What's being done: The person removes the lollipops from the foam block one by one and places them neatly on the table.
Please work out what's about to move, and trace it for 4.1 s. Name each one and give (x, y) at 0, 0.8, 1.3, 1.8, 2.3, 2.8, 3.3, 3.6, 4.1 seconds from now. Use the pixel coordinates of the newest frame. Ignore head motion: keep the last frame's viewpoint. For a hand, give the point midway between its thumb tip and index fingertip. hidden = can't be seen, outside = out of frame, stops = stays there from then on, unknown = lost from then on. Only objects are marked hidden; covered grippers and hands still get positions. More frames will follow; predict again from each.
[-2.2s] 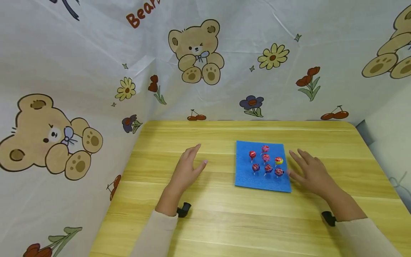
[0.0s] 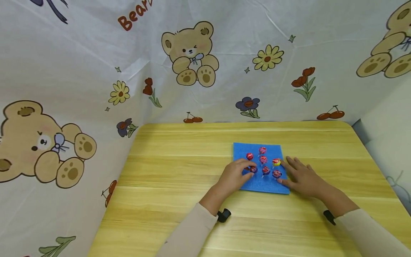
purple lollipop: (253, 169) (253, 166) (245, 162) (232, 159) (227, 161) (229, 165) (228, 164) (229, 165) (230, 167)
left hand: (258, 171) (257, 168) (251, 164) (238, 158) (232, 161) (234, 165) (235, 164) (234, 165) (233, 168)

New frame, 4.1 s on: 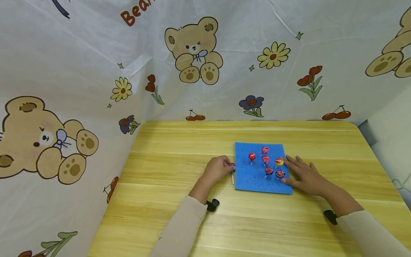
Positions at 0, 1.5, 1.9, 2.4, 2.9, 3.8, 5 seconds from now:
left hand: (235, 167) (238, 152) (250, 160) (265, 170) (272, 171) (276, 174) (270, 168)

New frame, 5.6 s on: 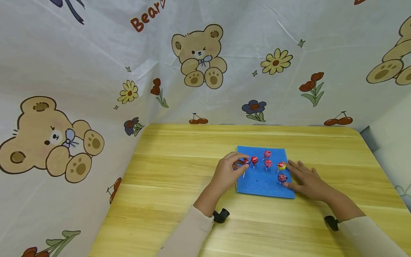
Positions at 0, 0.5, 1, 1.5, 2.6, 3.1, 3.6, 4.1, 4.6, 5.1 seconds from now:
purple lollipop: (246, 162) (231, 159) (226, 166) stops
left hand: (252, 163) (237, 160) (231, 166) (231, 171) (231, 167) (229, 162) (236, 159) (251, 165) (270, 174) (285, 177)

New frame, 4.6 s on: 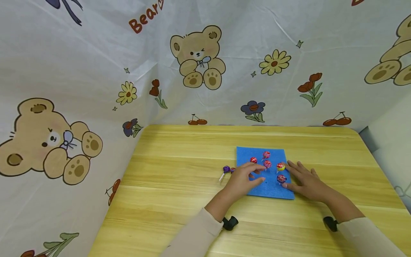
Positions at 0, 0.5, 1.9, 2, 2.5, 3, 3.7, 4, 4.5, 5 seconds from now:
purple lollipop: (281, 179) (281, 179) (283, 177) (283, 177) (278, 177) (258, 170) (229, 161) (224, 163) (222, 166) (221, 168)
left hand: (269, 175) (284, 178) (289, 179) (289, 179) (285, 178) (264, 171) (235, 160) (230, 161) (228, 166) (226, 167)

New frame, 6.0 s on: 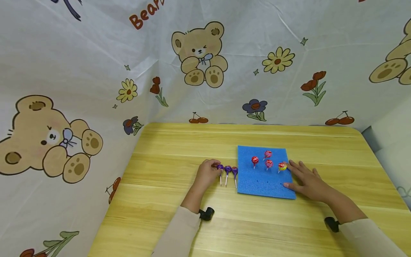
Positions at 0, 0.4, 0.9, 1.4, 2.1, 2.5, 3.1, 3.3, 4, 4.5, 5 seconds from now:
left hand: (225, 168) (224, 167) (223, 161) (227, 156) (240, 158) (251, 161) (259, 161) (260, 162) (262, 163) (262, 161) (261, 159)

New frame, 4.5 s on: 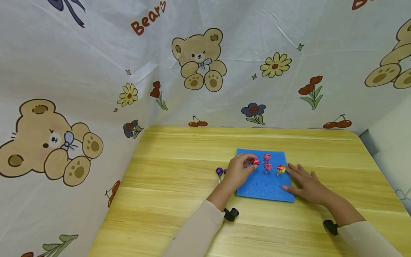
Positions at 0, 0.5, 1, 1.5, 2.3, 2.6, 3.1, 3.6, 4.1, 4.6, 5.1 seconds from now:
red lollipop: (256, 162) (255, 160) (248, 159) (233, 157) (214, 159) (211, 162) (210, 167) (212, 168) stops
left hand: (261, 163) (260, 162) (253, 160) (237, 158) (219, 159) (216, 162) (216, 168) (217, 169) (216, 170) (215, 168) (215, 160)

